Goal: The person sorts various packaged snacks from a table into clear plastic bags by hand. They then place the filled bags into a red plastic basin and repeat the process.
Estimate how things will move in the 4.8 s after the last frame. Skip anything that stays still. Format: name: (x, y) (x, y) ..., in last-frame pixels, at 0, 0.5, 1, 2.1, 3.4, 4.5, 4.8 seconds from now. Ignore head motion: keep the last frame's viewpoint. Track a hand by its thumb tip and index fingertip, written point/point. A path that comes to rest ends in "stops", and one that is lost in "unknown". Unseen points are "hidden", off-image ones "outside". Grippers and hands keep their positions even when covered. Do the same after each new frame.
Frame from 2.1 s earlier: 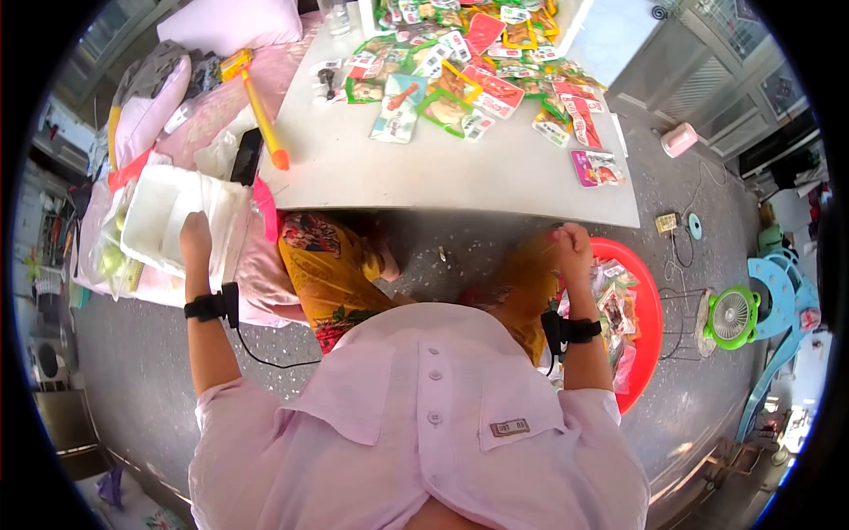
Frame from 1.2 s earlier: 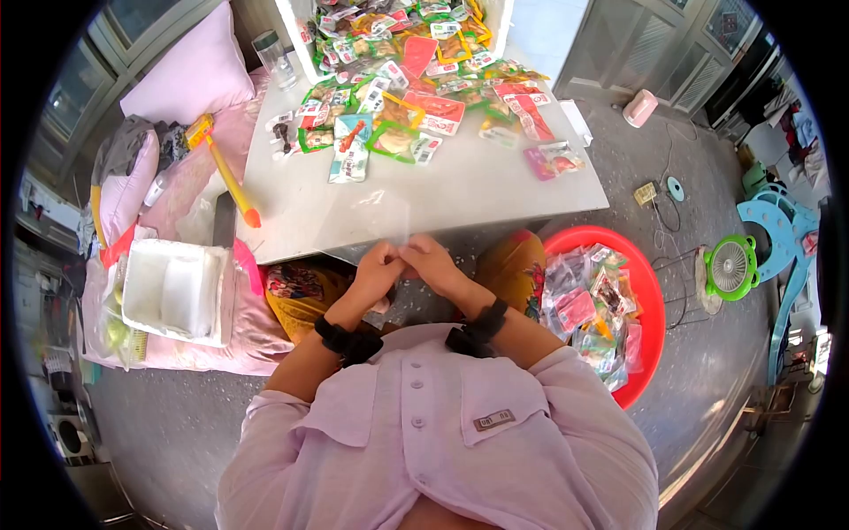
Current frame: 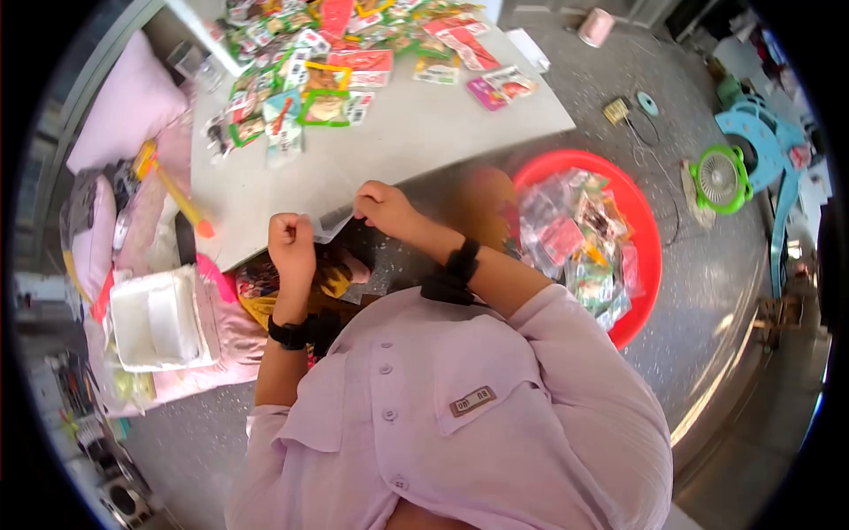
clear plastic zip bag: (316, 201) (292, 185) (284, 197) (315, 198) (310, 173) (310, 190) (310, 190)
green-edged snack packet with white label: (334, 109) (334, 109) (332, 107) (390, 168) (317, 162) (310, 180) (310, 180)
light blue snack packet: (283, 127) (283, 127) (283, 127) (283, 127) (283, 127) (277, 117) (307, 120)
left hand: (306, 220)/(300, 224) (309, 197)/(306, 184) (320, 199)/(319, 189) (357, 185)/(353, 181) (354, 180)/(352, 167) (298, 147)/(290, 131) (298, 152)/(300, 136)
right hand: (358, 200)/(358, 204) (358, 156)/(359, 153) (352, 108)/(357, 106) (413, 161)/(403, 152) (353, 152)/(351, 153) (378, 145)/(373, 138) (377, 145)/(372, 139)

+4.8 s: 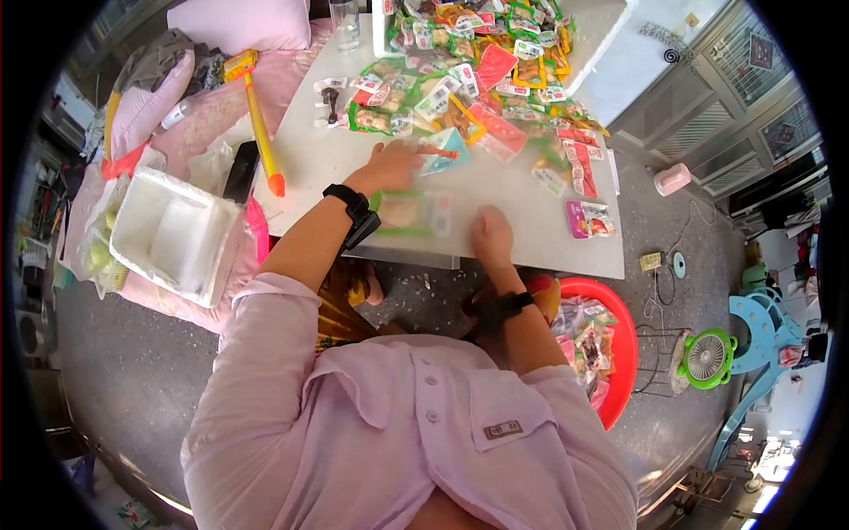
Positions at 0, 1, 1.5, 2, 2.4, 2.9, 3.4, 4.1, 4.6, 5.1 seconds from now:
green-edged snack packet with white label: (424, 94) (458, 86) (440, 120) (463, 282) (494, 260) (497, 242) (480, 251) (402, 232) (397, 222) (402, 233)
yellow-edged snack packet: (458, 122) (474, 116) (470, 123) (467, 130) stops
left hand: (411, 178)/(419, 163) (422, 102)/(423, 99) (423, 123)/(424, 114) (468, 275)/(473, 267) (440, 245)/(433, 231) (445, 242)/(442, 224) (445, 248)/(448, 232) (442, 260)/(449, 247) (425, 279)/(429, 237) (424, 229)/(425, 197)
right hand: (482, 218)/(481, 211) (483, 218)/(483, 211) (485, 214)/(487, 208) (487, 284)/(461, 282) (523, 273)/(519, 258) (520, 254)/(519, 241) (499, 255)/(496, 242) (451, 254)/(447, 253) (444, 245)/(437, 243) (498, 222)/(501, 213)

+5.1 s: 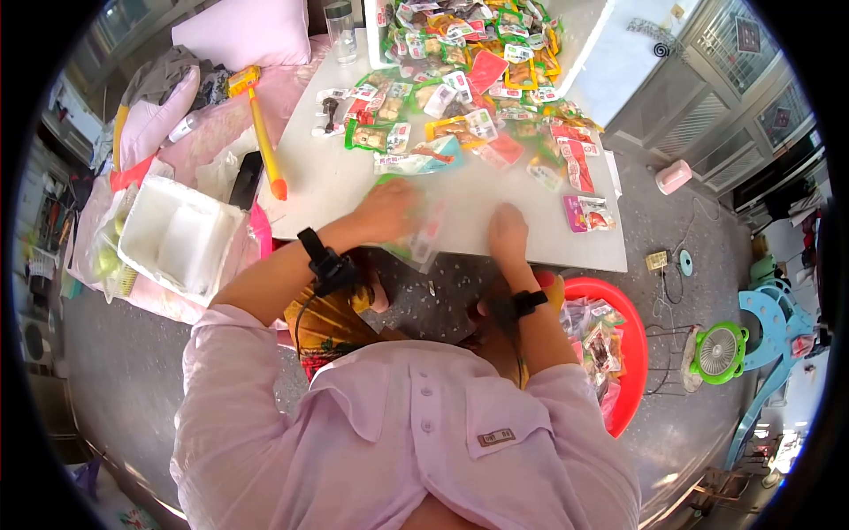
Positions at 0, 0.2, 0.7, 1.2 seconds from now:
left hand: (420, 224)/(420, 194) (399, 145)/(402, 128) (423, 99)/(423, 79) (410, 83)/(408, 81)

